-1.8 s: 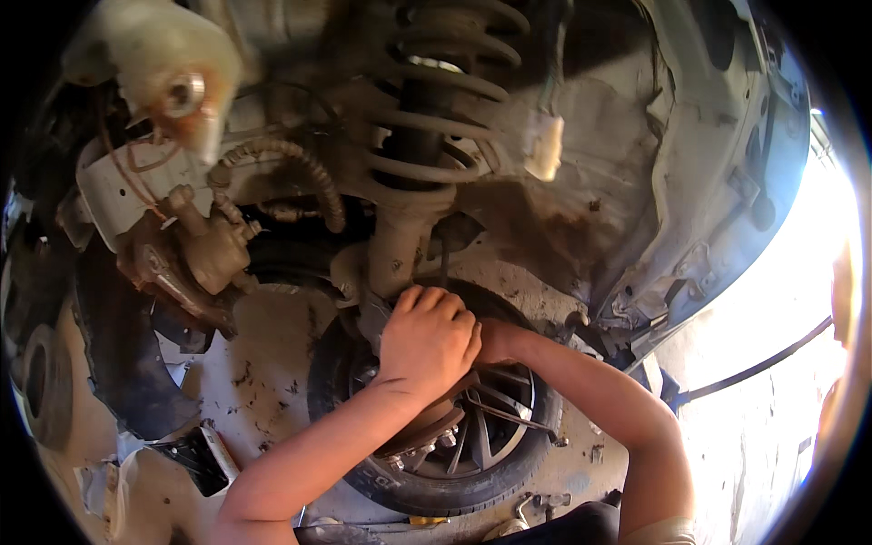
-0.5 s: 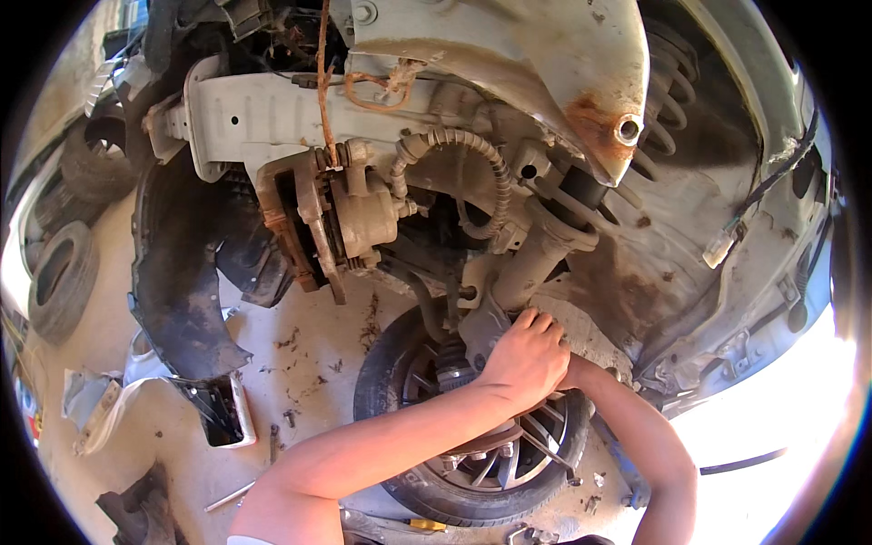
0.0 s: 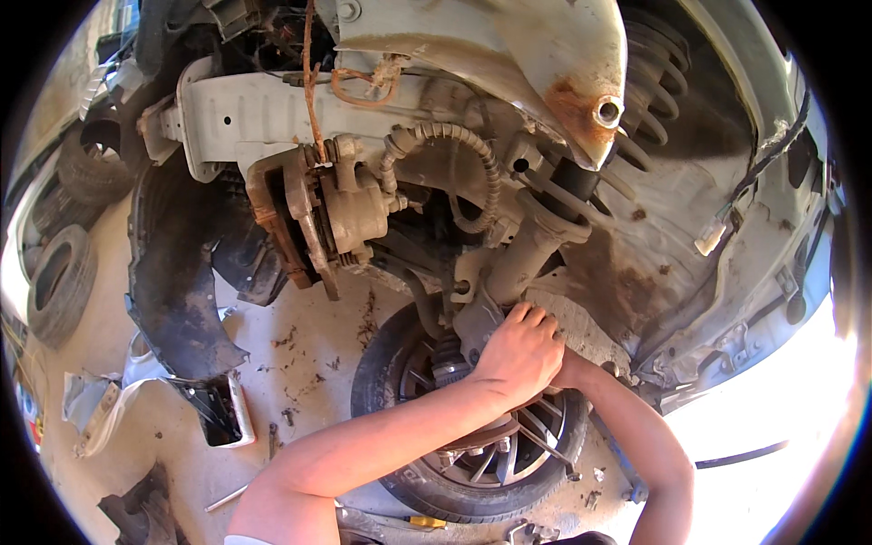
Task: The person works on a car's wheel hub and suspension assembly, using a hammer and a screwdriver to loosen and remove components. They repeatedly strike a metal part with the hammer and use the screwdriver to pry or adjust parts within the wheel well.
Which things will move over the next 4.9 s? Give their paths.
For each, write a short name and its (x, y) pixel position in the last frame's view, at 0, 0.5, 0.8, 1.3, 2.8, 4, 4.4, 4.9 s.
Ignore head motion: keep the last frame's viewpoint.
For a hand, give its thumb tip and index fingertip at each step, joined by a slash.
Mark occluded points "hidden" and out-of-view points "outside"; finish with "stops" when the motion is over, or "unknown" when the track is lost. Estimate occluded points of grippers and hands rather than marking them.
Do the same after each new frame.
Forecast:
small metal nut: hidden hidden hidden hidden hidden (542, 345) (562, 443) (569, 512)
left hand: (557, 357)/(545, 350) (556, 356)/(544, 351) (556, 355)/(543, 351) (552, 350)/(541, 346) (544, 343)/(536, 340) (538, 340)/(535, 337) (540, 340)/(537, 338) (521, 323)/(518, 317)
right hand: (523, 376)/(522, 364) (525, 372)/(527, 366) (527, 373)/(532, 367) (526, 373)/(534, 366) (513, 366)/(523, 356) (541, 361)/(544, 334) (559, 433)/(566, 416) (565, 509)/(571, 506)

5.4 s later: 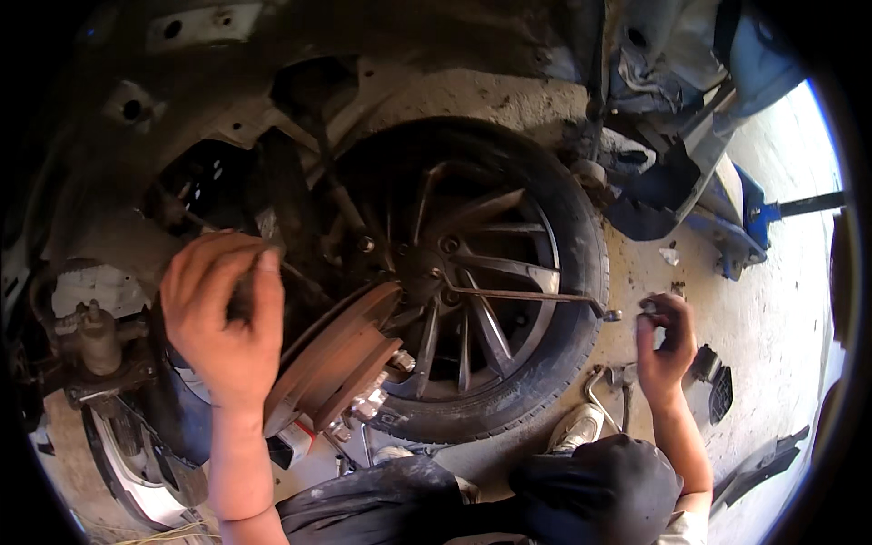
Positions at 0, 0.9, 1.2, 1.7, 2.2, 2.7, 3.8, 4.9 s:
small metal nut: (649, 309) (364, 236) (365, 235) (362, 238) (365, 237) stops
right hand: (637, 317)/(646, 293) (388, 257)/(371, 231) (381, 258)/(380, 229) (392, 252)/(372, 236) (393, 253)/(369, 232) (378, 254)/(390, 225) stops

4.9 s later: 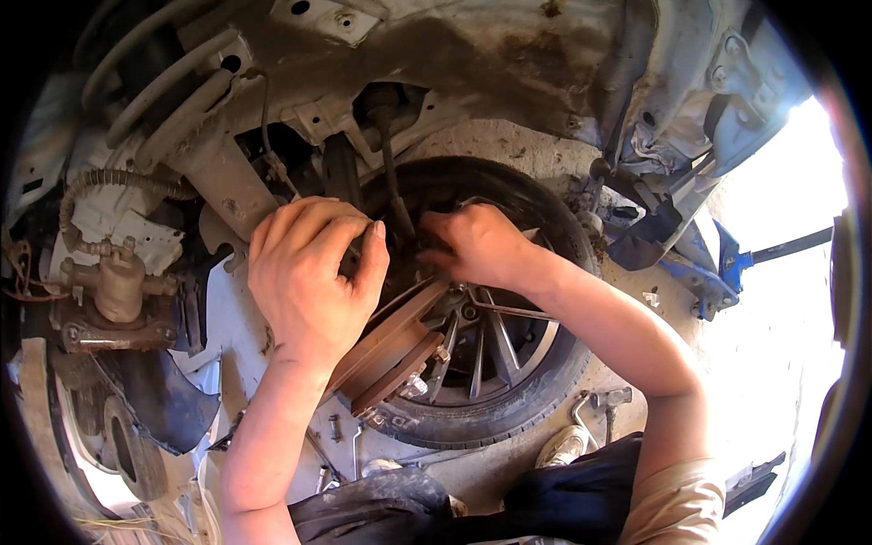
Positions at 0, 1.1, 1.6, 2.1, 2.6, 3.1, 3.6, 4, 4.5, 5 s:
steel-headed hammer: (609, 413) (609, 413) (609, 413) (609, 413) (609, 413) (609, 413) (609, 413) (609, 413) (615, 413) (619, 327)
right hand: (425, 262)/(435, 235) (430, 262)/(434, 236) (423, 265)/(433, 238) (433, 264)/(437, 238) (428, 261)/(435, 234) (426, 264)/(428, 240) (485, 278)/(499, 260) (628, 414)/(637, 410) (614, 425)/(618, 423) (606, 300)/(600, 339)

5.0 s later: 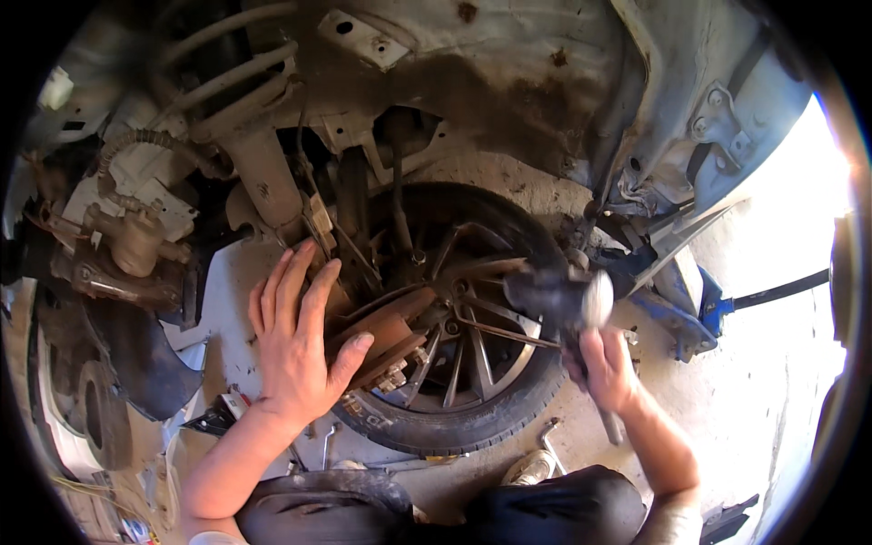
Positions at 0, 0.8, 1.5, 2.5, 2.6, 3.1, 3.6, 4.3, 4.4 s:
steel-headed hammer: (580, 334) (525, 245) (453, 259) (461, 256) (482, 235) (458, 248) (462, 264) (524, 227) (545, 209)
rusty brake disc and hub assembly: (377, 338) (379, 341) (387, 342) (386, 346) (382, 347) (376, 351) (365, 354) stops
left hand: (368, 333)/(327, 263) (358, 342)/(320, 275) (357, 347)/(318, 278) (364, 384)/(311, 311) (358, 385)/(303, 315) (357, 391)/(293, 320) (347, 390)/(277, 321) (333, 384)/(275, 320) (333, 386)/(276, 322)
right hand: (580, 325)/(572, 361) (499, 260)/(490, 268) (461, 261)/(474, 284) (469, 273)/(485, 287) (493, 248)/(498, 281) (480, 261)/(492, 285) (479, 284)/(491, 287) (535, 254)/(545, 255) (552, 242)/(559, 246)

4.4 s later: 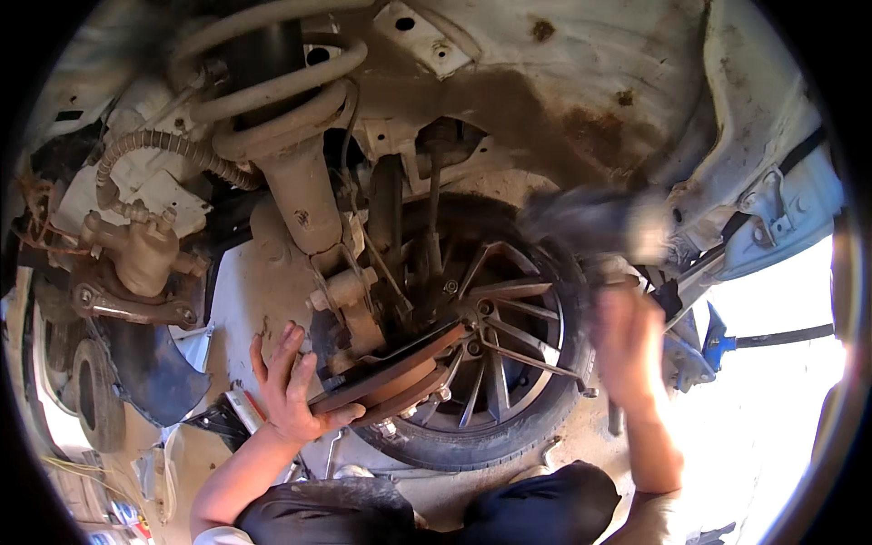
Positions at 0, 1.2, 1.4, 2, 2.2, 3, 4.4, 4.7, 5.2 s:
steel-headed hammer: (610, 272) (565, 345) (566, 342) (568, 332) (553, 297) stops
rusty brake disc and hub assembly: (390, 373) (363, 384) (295, 387) (314, 372) (374, 368) (395, 370) stops
left hand: (364, 413)/(308, 349) (313, 404)/(269, 358) (256, 422)/(224, 388) (233, 425)/(201, 340) (310, 416)/(263, 314) (349, 404)/(290, 316) (347, 403)/(288, 319) stops
right hand: (604, 296)/(604, 294) (559, 354)/(573, 348) (556, 350)/(569, 340) (560, 337)/(564, 322) (518, 323)/(520, 314) (450, 296)/(465, 273) (459, 296)/(444, 276) (463, 292)/(455, 276) (450, 296)/(457, 273)

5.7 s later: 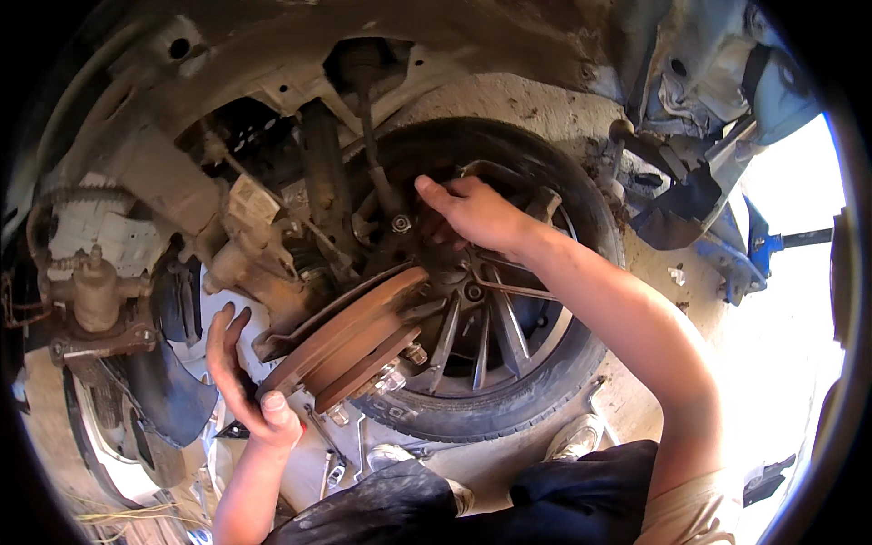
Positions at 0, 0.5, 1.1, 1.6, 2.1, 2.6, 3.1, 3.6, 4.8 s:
rusty brake disc and hub assembly: (346, 341) (334, 346) (303, 368) (283, 399) (318, 375) (353, 335) (348, 355) (365, 378) (338, 362)
left hand: (273, 402)/(216, 317) (249, 416)/(204, 327) (225, 438)/(200, 359) (218, 463)/(203, 414) (223, 444)/(202, 375) (256, 373)/(188, 301) (247, 417)/(216, 329) (204, 405)/(262, 344) (207, 398)/(279, 346)
right hand: (410, 182)/(426, 218) (383, 211)/(381, 238) (380, 214)/(373, 242) (399, 211)/(396, 241) (387, 171)/(380, 199) (355, 135)/(351, 172) (374, 144)/(364, 176) (428, 182)/(425, 175) (398, 342)/(392, 284)

